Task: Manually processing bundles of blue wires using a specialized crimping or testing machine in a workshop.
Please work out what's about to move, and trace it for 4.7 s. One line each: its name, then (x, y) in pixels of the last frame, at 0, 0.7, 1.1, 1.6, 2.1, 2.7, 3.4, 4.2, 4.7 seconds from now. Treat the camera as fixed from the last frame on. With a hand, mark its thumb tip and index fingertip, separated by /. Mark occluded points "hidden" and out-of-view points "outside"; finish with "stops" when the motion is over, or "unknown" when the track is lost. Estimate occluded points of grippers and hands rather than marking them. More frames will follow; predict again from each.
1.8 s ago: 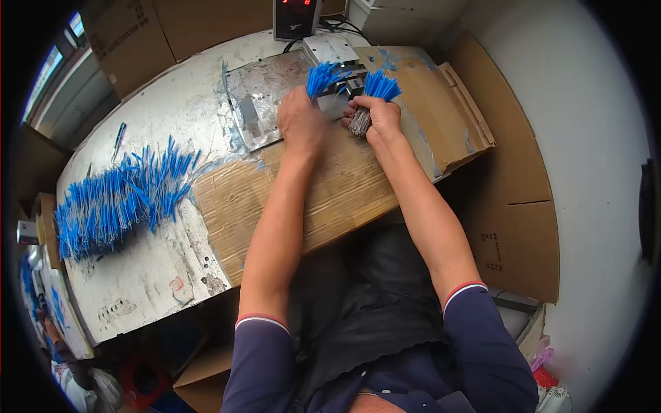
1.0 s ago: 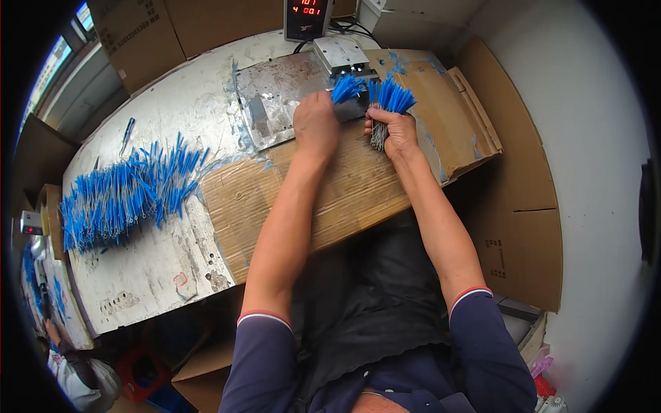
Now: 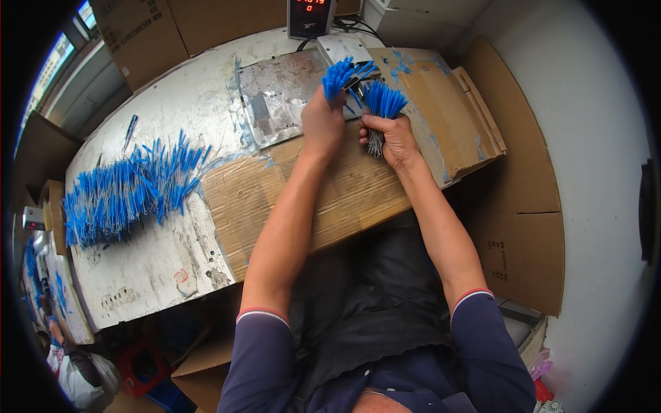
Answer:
bundle of blue-tipped wires: (336, 81) (311, 75) (340, 82) (345, 85) (323, 75) (337, 80) (344, 86) (320, 78) (339, 83)
bundle of blue-tipped wires: (381, 116) (385, 101) (388, 105) (391, 109) (383, 101) (384, 102) (390, 110) (383, 101) (388, 105)
left hand: (342, 96)/(338, 90) (321, 89)/(317, 89) (328, 97)/(326, 93) (329, 104)/(331, 99) (317, 98)/(315, 94) (325, 99)/(323, 94) (330, 103)/(328, 96) (322, 94)/(314, 94) (329, 97)/(322, 95)
right hand: (365, 117)/(366, 115) (370, 99)/(372, 104) (371, 104)/(375, 103) (368, 113)/(376, 111) (363, 105)/(369, 106) (366, 100)/(368, 103) (375, 108)/(375, 108) (364, 105)/(367, 106) (372, 98)/(372, 102)

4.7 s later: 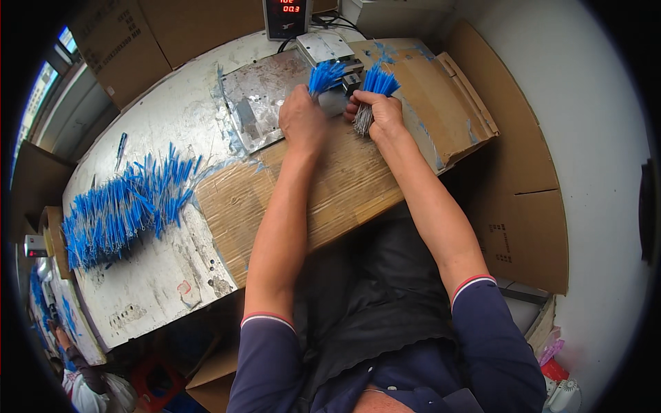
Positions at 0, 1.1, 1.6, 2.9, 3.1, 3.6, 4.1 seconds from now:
bundle of blue-tipped wires: (322, 80) (316, 91) (323, 97) (295, 81) (296, 81) (293, 83) (327, 78)
bundle of blue-tipped wires: (374, 97) (387, 103) (381, 103) (378, 105) (376, 106) (352, 107) (367, 98)
left hand: (313, 94)/(306, 93) (323, 101)/(320, 103) (325, 111)/(319, 111) (316, 94)/(319, 96) (318, 91)/(321, 90) (316, 95)/(319, 91) (344, 91)/(336, 70)
right hand: (357, 91)/(357, 95) (373, 95)/(371, 89) (363, 100)/(365, 98) (365, 101)/(363, 102) (362, 103)/(361, 102) (339, 110)/(340, 106) (356, 99)/(353, 98)

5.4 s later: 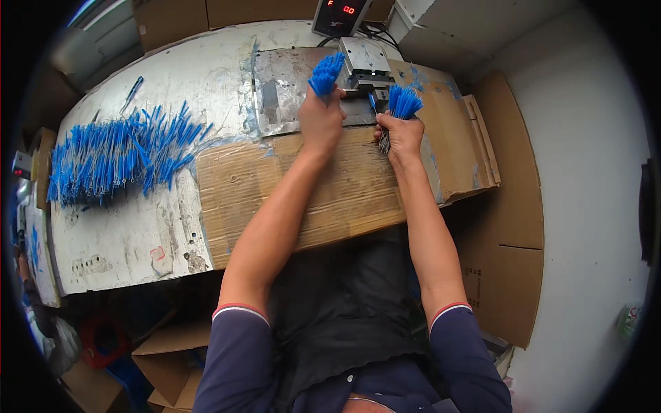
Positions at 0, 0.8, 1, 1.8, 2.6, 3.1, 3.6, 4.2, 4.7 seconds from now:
bundle of blue-tipped wires: (324, 80) (315, 78) (316, 77) (350, 86) (334, 77) (337, 80) (350, 85) (349, 85) (343, 79)
left hand: (338, 92)/(335, 89) (328, 86)/(327, 83) (327, 86)/(323, 83) (338, 102)/(338, 93) (332, 97)/(325, 93) (333, 94)/(326, 89) (334, 105)/(335, 99) (333, 103)/(333, 99) (334, 97)/(330, 93)

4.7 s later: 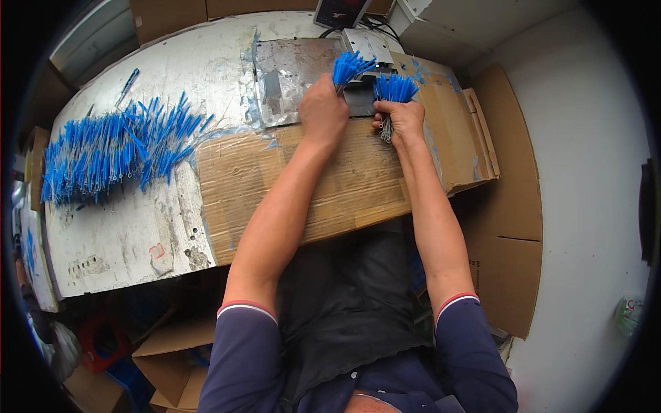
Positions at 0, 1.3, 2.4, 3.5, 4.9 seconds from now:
bundle of blue-tipped wires: (347, 70) (359, 78) (348, 70) (357, 78) (360, 79)
bundle of blue-tipped wires: (393, 102) (396, 107) (394, 103) (410, 112) (398, 108)
right hand: (375, 101)/(380, 103) (379, 108)/(382, 111) (375, 102)/(382, 105) (389, 110)/(391, 112) (383, 103)/(384, 103)

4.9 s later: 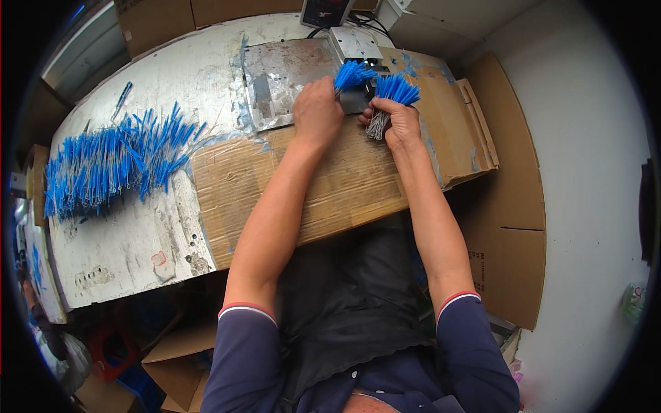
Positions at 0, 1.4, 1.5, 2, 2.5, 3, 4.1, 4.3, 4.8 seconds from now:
bundle of blue-tipped wires: (349, 77) (337, 72) (339, 73) (348, 77) (332, 69) (333, 66) (348, 76) (336, 65) (330, 64)
left hand: (331, 97)/(331, 88) (329, 90)/(323, 85) (330, 90)/(325, 84) (329, 94)/(328, 87) (323, 88)/(318, 85) (322, 86)/(319, 81) (330, 94)/(330, 89) (331, 88)/(325, 83) (331, 80)/(324, 79)
right hand: (374, 99)/(375, 99) (374, 94)/(375, 97) (375, 95)/(377, 97) (373, 100)/(377, 100) (370, 99)/(373, 100) (372, 93)/(374, 94) (370, 99)/(374, 100) (361, 103)/(367, 104) (366, 104)/(369, 105)

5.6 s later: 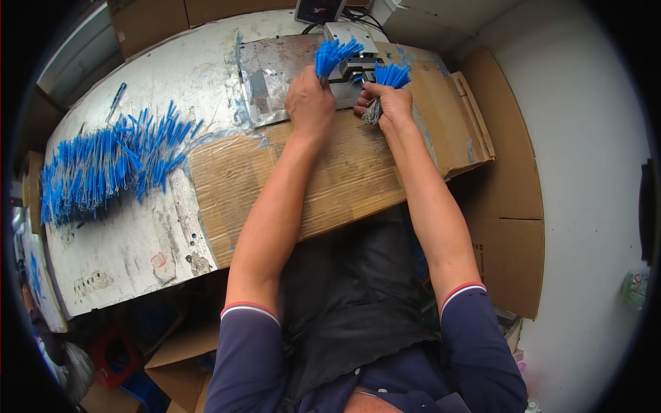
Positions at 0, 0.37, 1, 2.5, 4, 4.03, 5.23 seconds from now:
bundle of blue-tipped wires: (329, 60) (340, 67) (341, 69) (345, 71) (323, 57) (322, 58) (340, 67)
bundle of blue-tipped wires: (384, 90) (382, 96) (384, 99) (386, 100) (384, 96) (382, 97) (386, 106)
right hand: (365, 87)/(367, 90) (368, 90)/(368, 92) (366, 97)/(370, 99) (368, 95)/(373, 94) (364, 95)/(370, 95) (364, 95)/(369, 95) (368, 101)/(373, 103)

